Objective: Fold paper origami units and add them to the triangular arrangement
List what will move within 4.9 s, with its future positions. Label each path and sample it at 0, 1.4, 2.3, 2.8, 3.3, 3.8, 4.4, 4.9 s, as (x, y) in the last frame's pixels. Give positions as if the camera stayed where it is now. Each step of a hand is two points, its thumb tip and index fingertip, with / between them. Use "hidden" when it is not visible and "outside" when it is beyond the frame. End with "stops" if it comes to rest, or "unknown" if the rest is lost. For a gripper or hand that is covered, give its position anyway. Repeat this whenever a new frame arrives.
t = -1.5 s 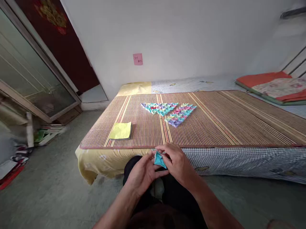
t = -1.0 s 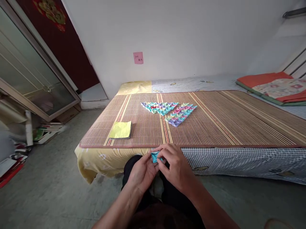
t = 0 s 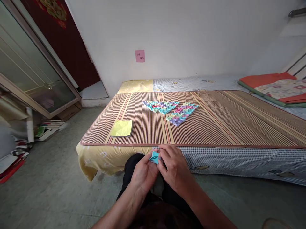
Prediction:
teal origami unit: (155, 158) (154, 156) (155, 161) (157, 163) (155, 164) (159, 163) (156, 162) (156, 161)
left hand: (153, 151)/(157, 145) (150, 150)/(155, 149) (152, 151)/(157, 151) (157, 149)/(162, 152) (157, 149)/(162, 151) (154, 150)/(164, 153) (153, 149)/(160, 154) (154, 147)/(160, 153)
right hand: (162, 157)/(156, 155) (159, 162)/(154, 165) (162, 155)/(159, 161) (160, 156)/(161, 165) (158, 160)/(157, 164) (167, 155)/(164, 159) (165, 161)/(159, 165) (160, 168)/(158, 170)

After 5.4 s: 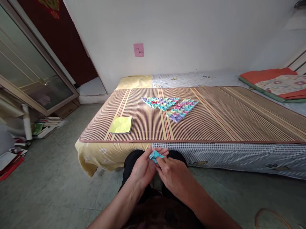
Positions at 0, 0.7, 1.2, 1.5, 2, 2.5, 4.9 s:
teal origami unit: (155, 156) (157, 159) (157, 161) (158, 162) (157, 163) (161, 152) (157, 110)
left hand: (153, 146)/(158, 148) (152, 145)/(159, 149) (153, 145)/(160, 151) (156, 145)/(161, 154) (155, 144)/(163, 152) (151, 147)/(151, 146) unknown
right hand: (159, 165)/(157, 166) (169, 151)/(163, 155) (162, 155)/(163, 163) (161, 158)/(161, 162) (160, 158)/(160, 165) (166, 148)/(165, 153) (139, 132)/(140, 134)

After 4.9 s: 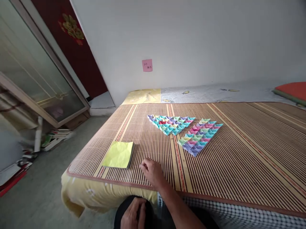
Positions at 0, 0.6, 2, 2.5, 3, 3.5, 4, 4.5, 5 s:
yellow paper sheet: (118, 155) (118, 155) (117, 155) (128, 176) outside outside outside outside outside
right hand: (142, 165)/(143, 169) (113, 168)/(115, 160) (115, 163)/(117, 157) (139, 163)/(141, 166) outside/(167, 225) outside outside outside outside

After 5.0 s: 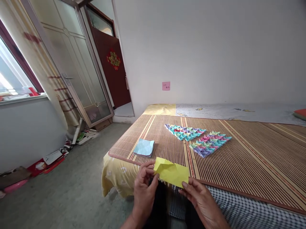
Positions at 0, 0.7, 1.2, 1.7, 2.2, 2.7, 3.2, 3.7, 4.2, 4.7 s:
yellow paper sheet: (171, 172) (185, 173) (180, 169) (184, 179) (182, 176) (179, 169) (181, 175) (178, 175) (184, 181) (188, 189)
left hand: (158, 172)/(156, 173) (179, 171)/(180, 181) (178, 172)/(178, 175) (179, 176)/(180, 177) (180, 175)/(179, 184) (179, 174)/(180, 177) (186, 183)/(182, 181) (183, 180)/(178, 178) (178, 179)/(179, 178) (186, 187)/(179, 175)
right hand: (183, 180)/(182, 183) (195, 184)/(201, 168) (193, 182)/(195, 169) (194, 182)/(192, 181) (197, 181)/(191, 172) (192, 186)/(185, 185) (192, 183)/(195, 188) (190, 181)/(188, 177) (192, 182)/(188, 183) (196, 184)/(190, 174)

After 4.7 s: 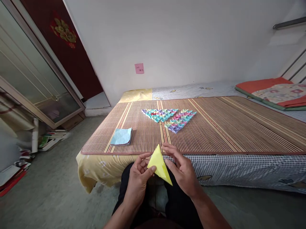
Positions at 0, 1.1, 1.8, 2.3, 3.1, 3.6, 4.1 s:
yellow paper sheet: (159, 165) (159, 170) (155, 165) (151, 163) (160, 171) (161, 170) (156, 169)
left hand: (157, 165)/(152, 156) (161, 170)/(159, 166) (161, 167)/(159, 164) (158, 166)/(153, 159) (161, 173)/(158, 161) (157, 163)/(160, 157) (159, 165)/(158, 161)
right hand: (166, 159)/(161, 152) (160, 164)/(161, 169) (166, 158)/(164, 159) (163, 161)/(161, 162) (161, 169)/(159, 171) (163, 162)/(162, 167) (162, 164)/(160, 167)

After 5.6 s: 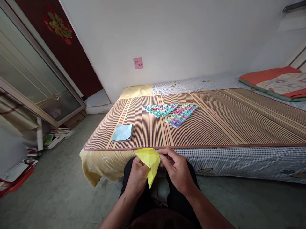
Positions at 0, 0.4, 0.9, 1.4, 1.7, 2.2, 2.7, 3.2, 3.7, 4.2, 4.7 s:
yellow paper sheet: (151, 162) (150, 164) (152, 168) (150, 165) (152, 167) (159, 160) (157, 165) (157, 162) (162, 162) (163, 163) (158, 161)
left hand: (160, 161)/(159, 158) (158, 161)/(157, 154) (159, 162)/(157, 155) (155, 163)/(156, 156) (152, 162)/(156, 156) (162, 164)/(156, 146) (155, 154)/(155, 157) (161, 161)/(160, 158) (149, 154)/(155, 154) (164, 174)/(165, 156) (151, 157)/(156, 154)
right hand: (160, 155)/(155, 155) (160, 156)/(156, 157) (160, 157)/(157, 157) (156, 165)/(153, 154) (157, 165)/(150, 159) (167, 156)/(162, 157) (166, 155)/(160, 149) (158, 158)/(162, 162) (163, 152)/(166, 160) (163, 151)/(166, 159) (165, 151)/(158, 151)

